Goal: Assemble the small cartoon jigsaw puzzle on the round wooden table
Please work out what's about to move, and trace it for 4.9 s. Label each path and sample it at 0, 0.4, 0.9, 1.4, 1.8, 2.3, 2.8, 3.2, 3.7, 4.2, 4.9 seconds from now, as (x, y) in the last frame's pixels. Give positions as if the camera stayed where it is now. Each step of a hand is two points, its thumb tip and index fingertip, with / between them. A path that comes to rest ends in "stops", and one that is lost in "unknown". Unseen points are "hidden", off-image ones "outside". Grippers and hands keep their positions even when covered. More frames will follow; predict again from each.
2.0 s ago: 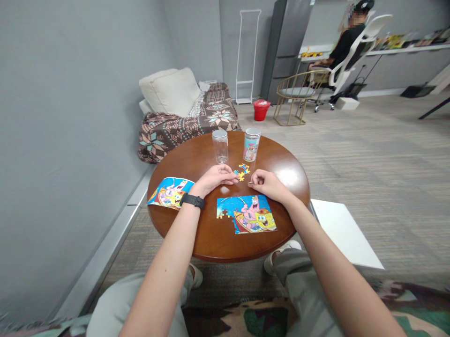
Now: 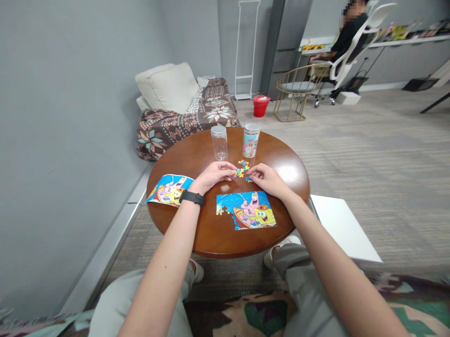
light blue and yellow jigsaw piece: (238, 172) (233, 169) (233, 170) (236, 169) (239, 175) (238, 180) stops
blue and orange jigsaw piece: (246, 167) (246, 167) (246, 167) (250, 166) (251, 171) (253, 172) (254, 174) (253, 175) (254, 175) stops
left hand: (237, 173)/(235, 171) (237, 173)/(231, 168) (235, 169)/(232, 166) (237, 168)/(233, 167) (238, 174)/(235, 175) (232, 175)/(237, 174) (236, 179)/(239, 175) (235, 179)/(240, 176) (235, 179)/(240, 176) (236, 180)/(239, 176) (240, 185)/(241, 176)
right hand: (250, 177)/(246, 176) (252, 174)/(245, 173) (253, 174)/(245, 175) (256, 174)/(248, 172) (254, 174)/(248, 174) (253, 177)/(250, 176) (260, 176)/(253, 172) (256, 177)/(251, 174) (256, 176)/(253, 174) (255, 177)/(252, 175) (260, 180)/(250, 175)

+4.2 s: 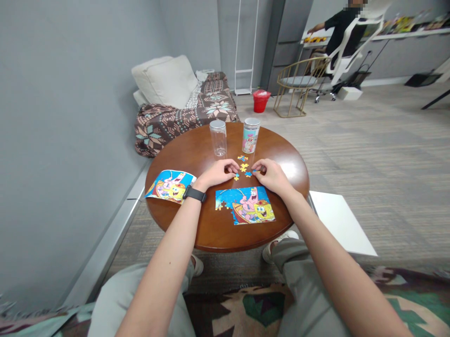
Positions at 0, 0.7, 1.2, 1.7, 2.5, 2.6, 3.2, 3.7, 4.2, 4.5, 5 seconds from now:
yellow jigsaw piece: (244, 167) (244, 167) (244, 167) (244, 167) (244, 167) (244, 167) (244, 167) (244, 167) (236, 168) stops
left hand: (235, 175)/(239, 172) (239, 180)/(241, 171) (236, 175)/(240, 168) (234, 174)/(238, 168) (233, 173)/(238, 167) (233, 174)/(238, 168) (233, 174)/(238, 168) (234, 170)/(243, 171) (227, 167)/(237, 163) (228, 169)/(238, 166) (232, 169)/(240, 166)
right hand: (255, 173)/(252, 171) (259, 175)/(250, 170) (258, 176)/(248, 172) (251, 177)/(247, 175) (252, 177)/(247, 175) (250, 177)/(247, 175) (250, 178)/(247, 175) (247, 174)/(241, 169) (246, 170)/(242, 162) (242, 164)/(237, 159) (243, 168)/(237, 166)

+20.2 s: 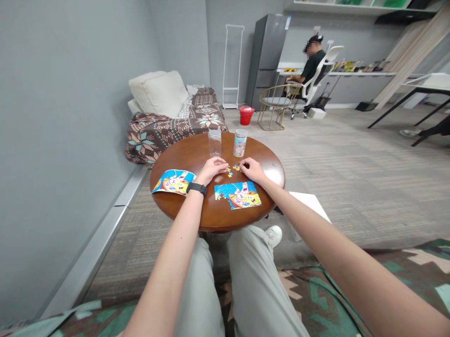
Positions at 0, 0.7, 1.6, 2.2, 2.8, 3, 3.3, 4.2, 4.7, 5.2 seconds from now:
left hand: (231, 164)/(225, 163) (231, 166)/(226, 165) (230, 162)/(225, 163) (223, 167)/(220, 164) (231, 163)/(228, 164) (229, 161)/(226, 163) (229, 162)/(224, 162) (227, 162)/(222, 162) (228, 168)/(223, 162) (229, 164)/(223, 163)

